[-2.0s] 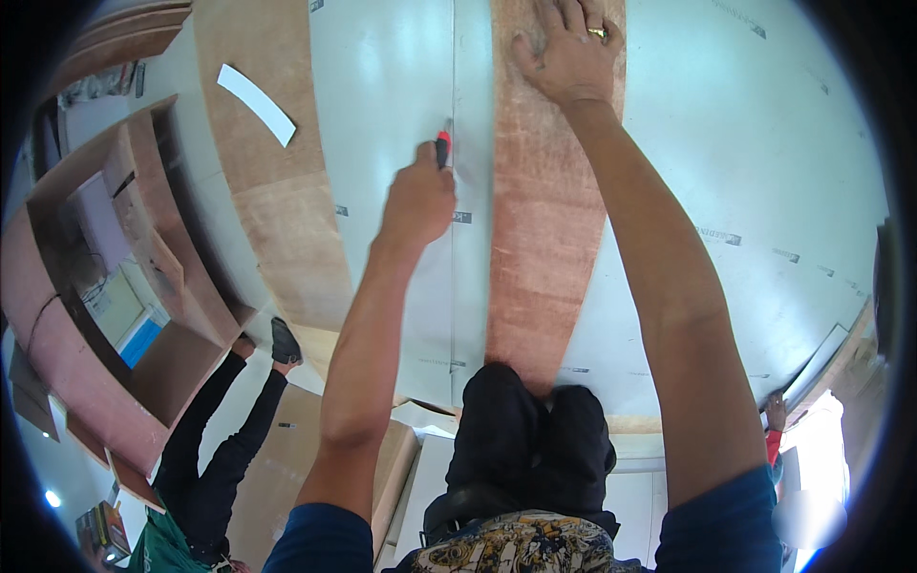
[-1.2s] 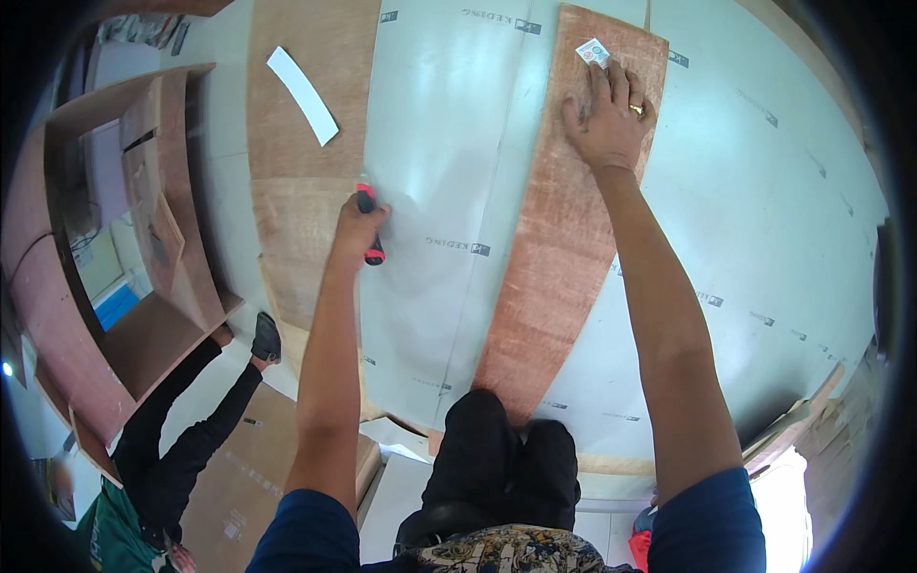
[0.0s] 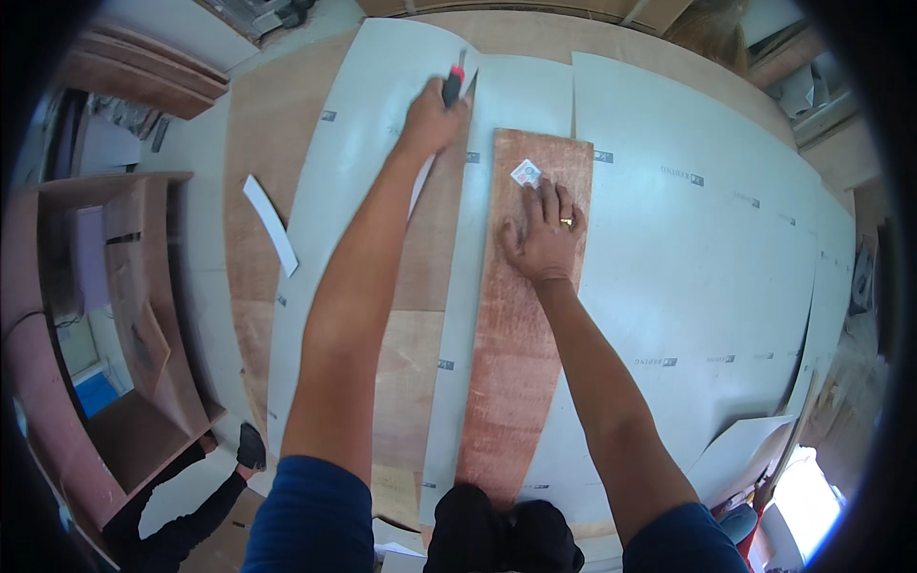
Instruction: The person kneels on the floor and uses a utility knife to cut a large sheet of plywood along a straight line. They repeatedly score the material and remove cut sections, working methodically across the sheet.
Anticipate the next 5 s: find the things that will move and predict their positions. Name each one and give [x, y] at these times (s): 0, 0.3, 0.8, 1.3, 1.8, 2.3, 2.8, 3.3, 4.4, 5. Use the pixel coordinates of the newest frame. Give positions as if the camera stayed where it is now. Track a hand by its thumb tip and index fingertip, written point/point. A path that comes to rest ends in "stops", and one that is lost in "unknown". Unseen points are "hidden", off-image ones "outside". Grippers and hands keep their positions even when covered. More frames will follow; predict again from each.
red and black utility knife: [453, 86] [416, 91] [307, 130] [330, 190] [442, 117] [460, 95] [463, 82] hidden [463, 88] [459, 74]
long pale laminate strip: [348, 201] [330, 177] [355, 210] [382, 319] [398, 242] [407, 234] [423, 244] stops
left hand: [471, 102]/[450, 103] [432, 81]/[414, 84] [326, 112]/[306, 121] [355, 171]/[345, 181] [467, 110]/[454, 102] [474, 84]/[467, 75] [469, 82]/[460, 75] [476, 80]/[463, 70] [470, 79]/[460, 71] [461, 76]/[451, 53]

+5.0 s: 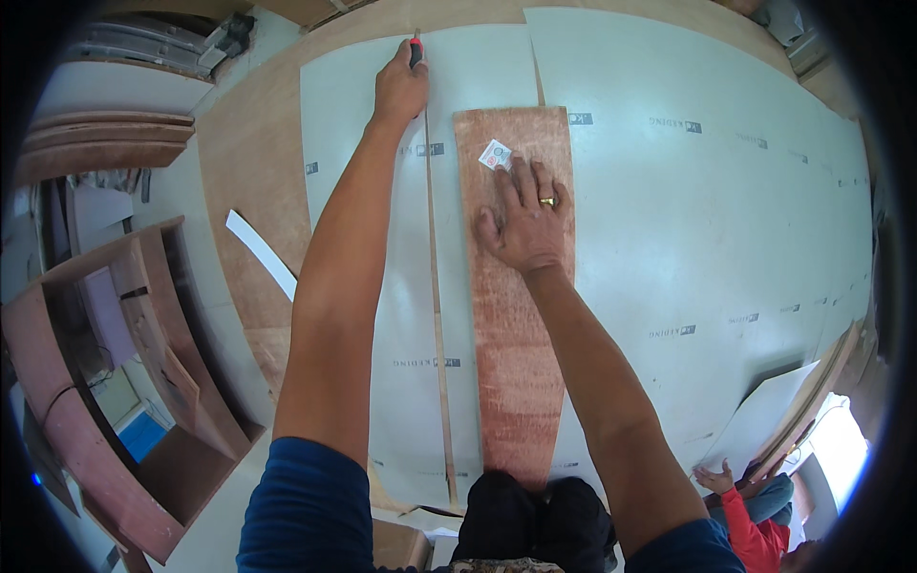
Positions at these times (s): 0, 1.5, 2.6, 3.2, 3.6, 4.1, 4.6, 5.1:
red and black utility knife: [415, 60] [428, 61] [416, 72] [422, 73] [420, 78] [421, 95] [330, 241] [299, 239]
left hand: [417, 62]/[402, 40] [427, 65]/[418, 54] [422, 71]/[415, 56] [425, 66]/[424, 70] [428, 71]/[424, 71] [433, 90]/[425, 84] [346, 242]/[324, 234] [320, 237]/[306, 246]
right hand: [490, 213]/[503, 172] [492, 214]/[507, 173] [490, 210]/[501, 172] [459, 76]/[458, 46] unknown

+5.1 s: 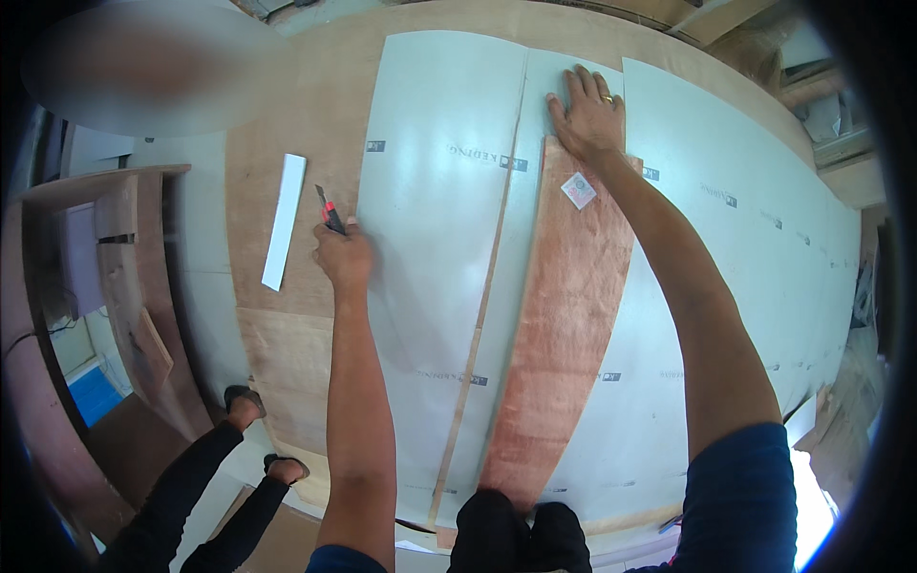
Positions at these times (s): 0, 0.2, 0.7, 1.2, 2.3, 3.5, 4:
red and black utility knife: [332, 218] [354, 207] [381, 222] [281, 249] [391, 305] hidden [435, 570]
long pale laminate strip: [427, 265] [430, 265] [455, 246] [370, 273] [368, 352] stops
left hand: [358, 221]/[337, 228] [370, 211]/[350, 217] [423, 248]/[412, 213] [296, 259]/[286, 253] [391, 286]/[375, 286] [427, 501]/[411, 497] [425, 542]/[426, 539]
right hand: [555, 98]/[572, 72] [551, 100]/[568, 73] [555, 104]/[567, 77] [555, 102]/[568, 75] [525, 382]/[536, 344] [561, 482]/[570, 458] [594, 475]/[624, 443]

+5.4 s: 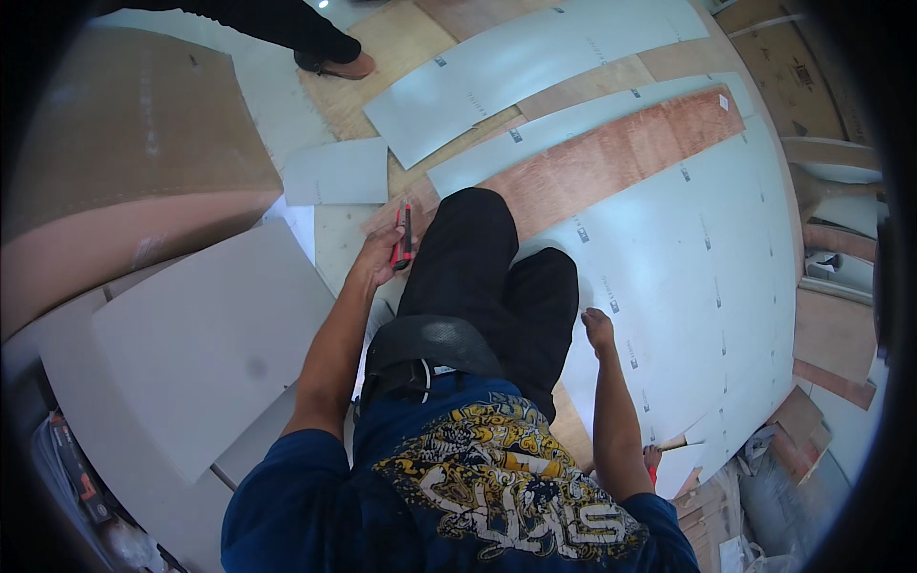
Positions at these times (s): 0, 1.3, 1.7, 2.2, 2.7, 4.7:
red and black utility knife: [403, 238] [630, 307] [629, 304] [629, 304] [629, 304] hidden
long pale laminate strip: [537, 60] [537, 60] [543, 46] [559, 53] [581, 94] [652, 157]
long reddish plywood plank: [602, 160] [602, 160] [602, 160] [606, 156] [626, 179] [731, 190]
short pinkish plywood board: [398, 215] [398, 215] [398, 215] [398, 215] [398, 215] [448, 187]
left hand: [404, 224]/[414, 220] [501, 197]/[473, 164] [391, 124]/[363, 127] [432, 121]/[434, 121] [438, 154]/[437, 147] [371, 226]/[368, 213]
right hand: [583, 313]/[587, 308] [602, 305]/[611, 311] [564, 258]/[584, 257] [525, 205]/[557, 223] [631, 229]/[613, 240] [642, 269]/[658, 267]

